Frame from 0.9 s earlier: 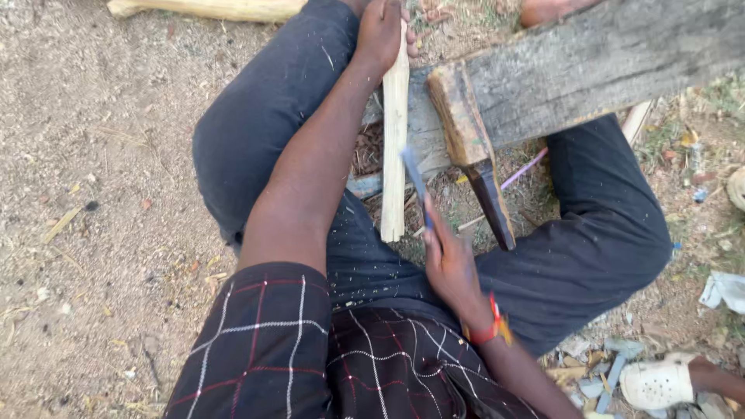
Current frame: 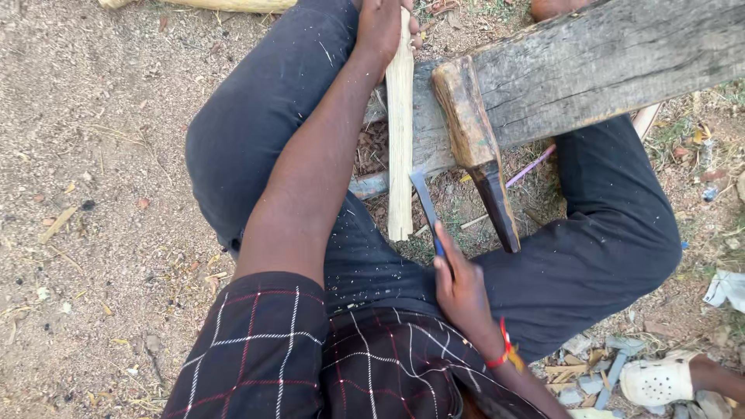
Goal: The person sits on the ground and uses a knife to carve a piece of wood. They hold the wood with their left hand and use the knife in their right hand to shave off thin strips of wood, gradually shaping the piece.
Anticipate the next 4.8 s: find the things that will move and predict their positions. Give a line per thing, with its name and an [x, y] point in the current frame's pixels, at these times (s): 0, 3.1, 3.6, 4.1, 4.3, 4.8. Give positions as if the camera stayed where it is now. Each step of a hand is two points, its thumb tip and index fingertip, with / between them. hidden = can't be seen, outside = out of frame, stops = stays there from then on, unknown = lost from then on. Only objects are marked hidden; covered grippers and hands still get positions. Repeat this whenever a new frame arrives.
chisel with wooden handle and blue band: [438, 241] [432, 228] [412, 171] [409, 200] [408, 158] [412, 153]
right hand: [437, 257]/[440, 221] [435, 248]/[437, 213] [416, 192]/[415, 154] [410, 217]/[413, 179] [410, 185]/[412, 147] [413, 177]/[415, 139]

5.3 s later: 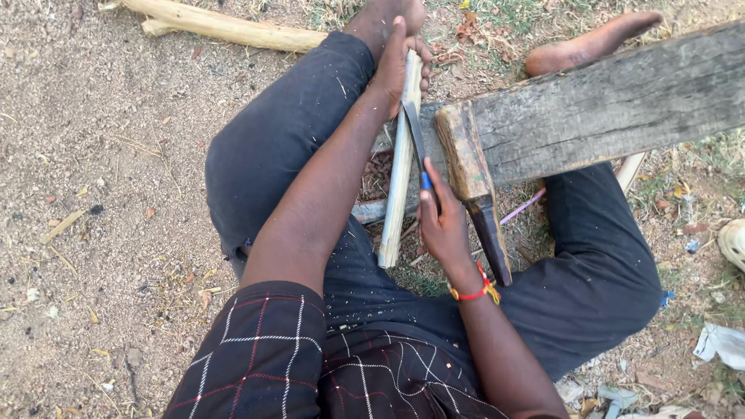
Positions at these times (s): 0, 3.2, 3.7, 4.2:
chisel with wooden handle and blue band: [424, 176] [428, 250] [430, 211] [437, 244]
right hand: [423, 195]/[428, 159] [428, 270]/[434, 233] [429, 229]/[434, 190] [433, 263]/[442, 224]

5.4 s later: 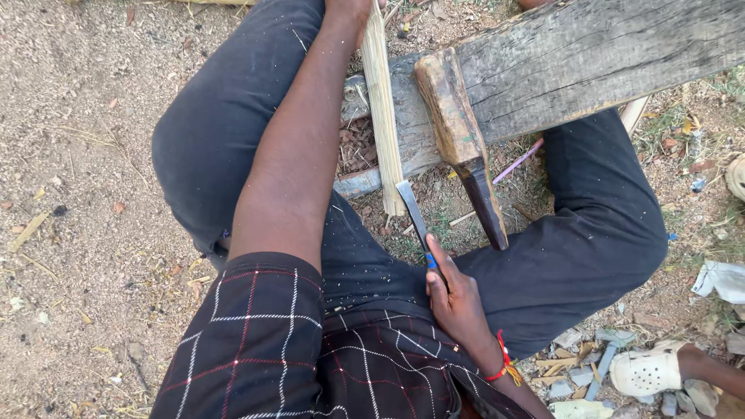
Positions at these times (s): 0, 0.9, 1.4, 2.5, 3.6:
pale carved wooden stick: [381, 99] [380, 104] [382, 105] [387, 101] [396, 38]
chisel with wooden handle and blue band: [430, 255] [415, 203] [414, 197] [419, 157] [483, 166]
right hand: [430, 272]/[433, 234] [414, 218]/[417, 179] [415, 213]/[418, 175] [417, 175]/[422, 138] [476, 189]/[498, 147]

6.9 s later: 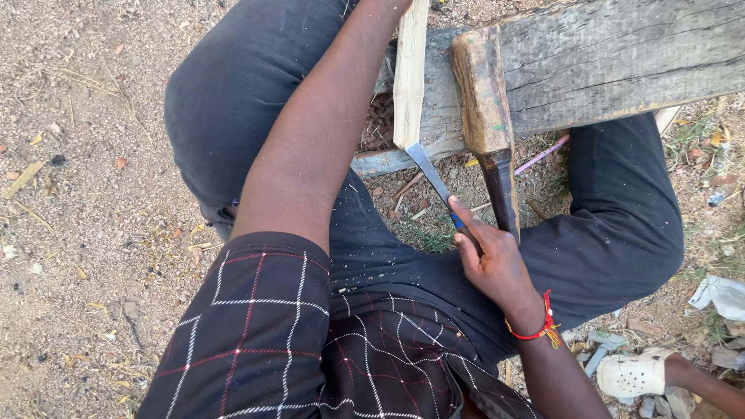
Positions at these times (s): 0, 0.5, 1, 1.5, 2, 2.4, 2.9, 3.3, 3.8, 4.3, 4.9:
pale carved wooden stick: hidden hidden hidden hidden [391, 25] [382, 44] [387, 53] [386, 51] [385, 49] [396, 50] [414, 78]
chisel with wooden handle and blue band: [454, 216] [430, 219] [443, 215] [445, 221] [450, 212] [431, 219] [439, 211] [437, 219] [445, 207] [440, 197] [431, 200]
right hand: [456, 235]/[453, 196] [428, 237]/[434, 200] [441, 232]/[442, 195] [451, 247]/[442, 201] [441, 237]/[457, 194] [430, 246]/[432, 204] [447, 231]/[439, 197] [443, 231]/[434, 203] [451, 226]/[444, 195] [440, 223]/[443, 188] [433, 222]/[432, 193]

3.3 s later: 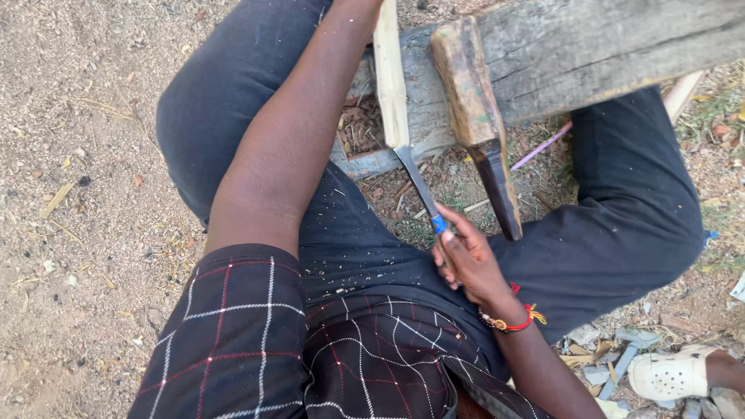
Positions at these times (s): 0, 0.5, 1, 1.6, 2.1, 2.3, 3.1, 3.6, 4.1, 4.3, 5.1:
pale carved wooden stick: [384, 49] [381, 47] [388, 48] [399, 79] [389, 89] [395, 84] [389, 91] [369, 73] [495, 21] [416, 5] [423, 23]
chisel with wooden handle and blue band: [438, 221] [444, 208] [439, 199] [432, 202] [473, 176] [484, 166] [456, 160] [470, 147] [479, 165] [474, 176] [441, 201]
right hand: [443, 234]/[435, 204] [450, 228]/[445, 195] [439, 226]/[443, 189] [433, 225]/[433, 193] [486, 227]/[496, 180] [481, 190]/[516, 158] [515, 189]/[518, 178] [519, 140]/[509, 138] [543, 153]/[527, 157] [511, 182]/[502, 176] [421, 220]/[437, 212]

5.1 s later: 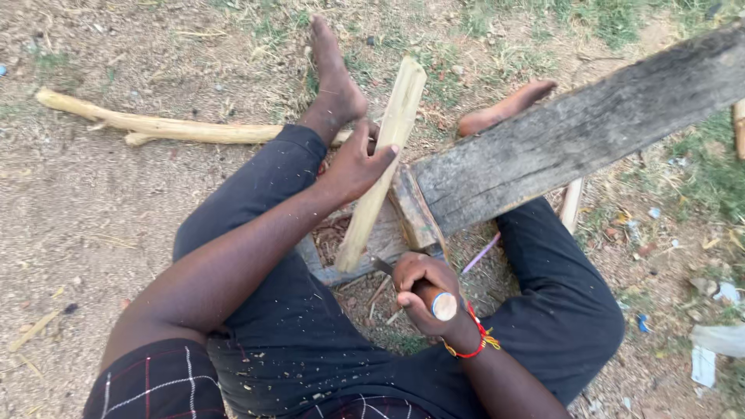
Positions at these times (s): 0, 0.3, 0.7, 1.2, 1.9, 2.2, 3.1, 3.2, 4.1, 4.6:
pale carved wooden stick: [384, 157] [377, 213] [370, 219] [374, 237] [380, 230] [393, 240] [402, 256] [404, 261] [397, 270] [396, 269]
chisel with wooden handle and blue band: [407, 282] [411, 294] [425, 276] [428, 273] [440, 240] [446, 232] [550, 214] [544, 183] [497, 192] [502, 201]
left hand: [392, 149]/[381, 138] [398, 173]/[384, 165] [384, 185]/[368, 187] [385, 207]/[362, 204] [394, 146]/[377, 132] [413, 210]/[430, 178] [427, 226]/[439, 212] [426, 243]/[444, 228] [431, 253]/[439, 237] [446, 253]/[436, 244]
right hand: [392, 300]/[406, 293] [393, 327]/[409, 310] [418, 303]/[428, 288] [424, 287]/[438, 289] [434, 237]/[444, 239] [453, 214]/[460, 208] [587, 162]/[635, 147] [599, 144]/[634, 127] [564, 130]/[563, 127] [577, 136]/[559, 144]

